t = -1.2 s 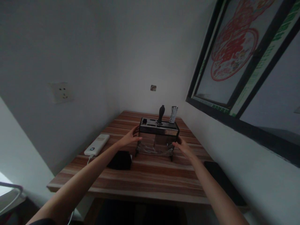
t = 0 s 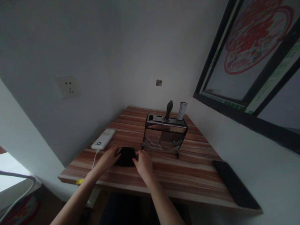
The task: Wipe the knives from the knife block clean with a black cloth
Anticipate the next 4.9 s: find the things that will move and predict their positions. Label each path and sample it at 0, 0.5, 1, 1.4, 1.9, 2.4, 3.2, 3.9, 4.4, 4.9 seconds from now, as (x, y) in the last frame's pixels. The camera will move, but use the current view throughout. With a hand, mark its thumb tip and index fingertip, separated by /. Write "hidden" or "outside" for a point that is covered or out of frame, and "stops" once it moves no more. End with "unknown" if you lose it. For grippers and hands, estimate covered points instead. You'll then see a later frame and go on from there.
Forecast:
black cloth with white trim: (126, 157) (137, 163) (159, 167) stops
left hand: (120, 153)/(120, 152) (130, 160)/(129, 160) (150, 165)/(151, 161) (148, 166)/(151, 160) (148, 167)/(153, 160) (149, 166)/(153, 159) (139, 160)/(140, 163) (144, 161)/(146, 163) stops
right hand: (134, 160)/(135, 157) (148, 163)/(148, 163) (169, 166)/(169, 168) (168, 166)/(168, 169) (169, 167)/(168, 170) (169, 166)/(169, 170) (177, 166)/(176, 171) (182, 140)/(179, 141) (166, 114)/(162, 115) (163, 116)/(164, 117)

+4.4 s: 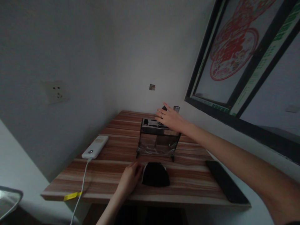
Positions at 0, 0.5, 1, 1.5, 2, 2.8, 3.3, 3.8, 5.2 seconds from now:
black cloth with white trim: (156, 174) (156, 174) (156, 174) (156, 174) (156, 174) (156, 174) (157, 175) (152, 173) (149, 178)
honing steel with black handle: (163, 121) (162, 121) (161, 123) (160, 124) (163, 114) (190, 88) (170, 167) (165, 173) (147, 178)
left hand: (140, 167)/(141, 170) (140, 168)/(142, 171) (140, 169)/(142, 171) (140, 169)/(142, 171) (140, 169)/(142, 170) (141, 169)/(142, 170) (150, 174)/(148, 168) (148, 172)/(147, 164) (143, 183)/(144, 185)
right hand: (161, 118)/(156, 119) (158, 120)/(159, 121) (160, 119)/(160, 120) (159, 119)/(161, 120) (162, 108)/(164, 110) (201, 73)/(199, 80) (181, 180)/(179, 182) (163, 196)/(160, 200) (153, 208)/(151, 200)

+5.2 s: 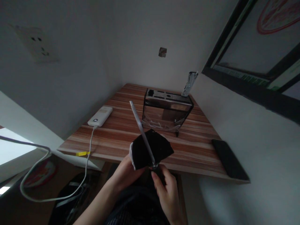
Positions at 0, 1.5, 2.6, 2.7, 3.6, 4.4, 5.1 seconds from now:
black cloth with white trim: (150, 149) (149, 148) (146, 150) (146, 150) (123, 127) (122, 128) (137, 137)
honing steel with black handle: (149, 149) (146, 148) (143, 150) (143, 150) (140, 158) (142, 157) (147, 158)
left hand: (143, 153)/(145, 155) (147, 156)/(146, 149) (152, 158)/(145, 150) (150, 156)/(144, 149) (124, 126)/(124, 123) (118, 124)/(121, 123) (135, 136)/(138, 136)
right hand: (153, 173)/(152, 167) (151, 172)/(149, 167) (148, 174)/(146, 166) (148, 173)/(145, 166) (148, 178)/(146, 170) (154, 180)/(151, 172) (153, 177)/(152, 170)

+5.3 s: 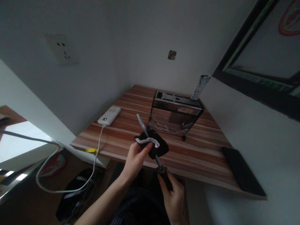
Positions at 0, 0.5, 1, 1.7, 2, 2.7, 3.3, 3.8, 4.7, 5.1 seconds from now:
black cloth with white trim: (152, 143) (160, 150) (160, 153) (151, 147) (138, 135) (124, 125) (141, 136) (161, 155) (162, 157) (156, 150)
honing steel with black handle: (155, 154) (157, 148) (157, 150) (151, 152) (148, 156) (145, 158) (152, 160) (160, 156) (159, 154) (156, 154)
left hand: (153, 143)/(154, 143) (164, 158)/(161, 152) (166, 160)/(162, 155) (155, 150)/(154, 148) (140, 136)/(139, 134) (125, 123)/(125, 122) (140, 136)/(142, 135) (163, 156)/(163, 153) (167, 162)/(165, 157) (159, 153)/(158, 151)
right hand: (160, 177)/(159, 169) (161, 171)/(160, 165) (160, 174)/(159, 168) (158, 175)/(157, 168) (156, 179)/(155, 170) (157, 182)/(156, 174) (158, 180)/(157, 174) (163, 177)/(162, 171) (162, 176)/(161, 170) (159, 176)/(159, 170)

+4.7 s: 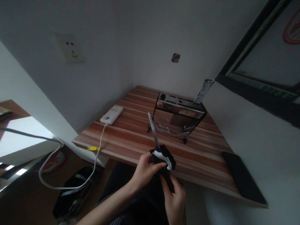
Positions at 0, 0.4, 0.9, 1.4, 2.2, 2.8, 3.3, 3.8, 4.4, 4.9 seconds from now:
black cloth with white trim: (163, 158) (157, 151) (142, 133) (130, 123) (148, 137) (166, 159) (159, 154) (143, 137) (126, 121) (133, 124)
honing steel with black handle: (160, 155) (157, 155) (151, 158) (147, 158) (154, 160) (163, 157) (159, 155) (152, 157) (147, 157) (148, 156)
left hand: (168, 164)/(166, 159) (161, 155)/(159, 152) (143, 133)/(143, 133) (131, 120)/(132, 121) (148, 136)/(149, 135) (168, 166)/(167, 158) (162, 157)/(159, 155) (146, 137)/(144, 135) (126, 119)/(127, 120) (132, 124)/(134, 125)
right hand: (162, 177)/(161, 172) (160, 178)/(159, 171) (156, 180)/(156, 173) (155, 182)/(154, 175) (158, 182)/(158, 175) (164, 178)/(163, 172) (162, 177)/(161, 169) (157, 179)/(157, 171) stops

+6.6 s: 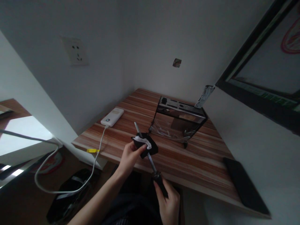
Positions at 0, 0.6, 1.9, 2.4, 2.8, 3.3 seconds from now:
black cloth with white trim: (145, 144) (125, 129) (157, 156) (156, 157) (153, 156) (142, 137)
honing steel with black handle: (152, 162) (142, 162) (155, 154) (154, 155) (153, 155) (150, 159)
left hand: (148, 145)/(147, 144) (124, 127)/(125, 127) (160, 164)/(159, 157) (159, 164)/(156, 157) (158, 159)/(154, 154) (144, 139)/(143, 136)
right hand: (156, 184)/(155, 175) (150, 186)/(149, 177) (156, 175)/(155, 169) (156, 176)/(155, 171) (155, 179)/(154, 172) (154, 183)/(154, 175)

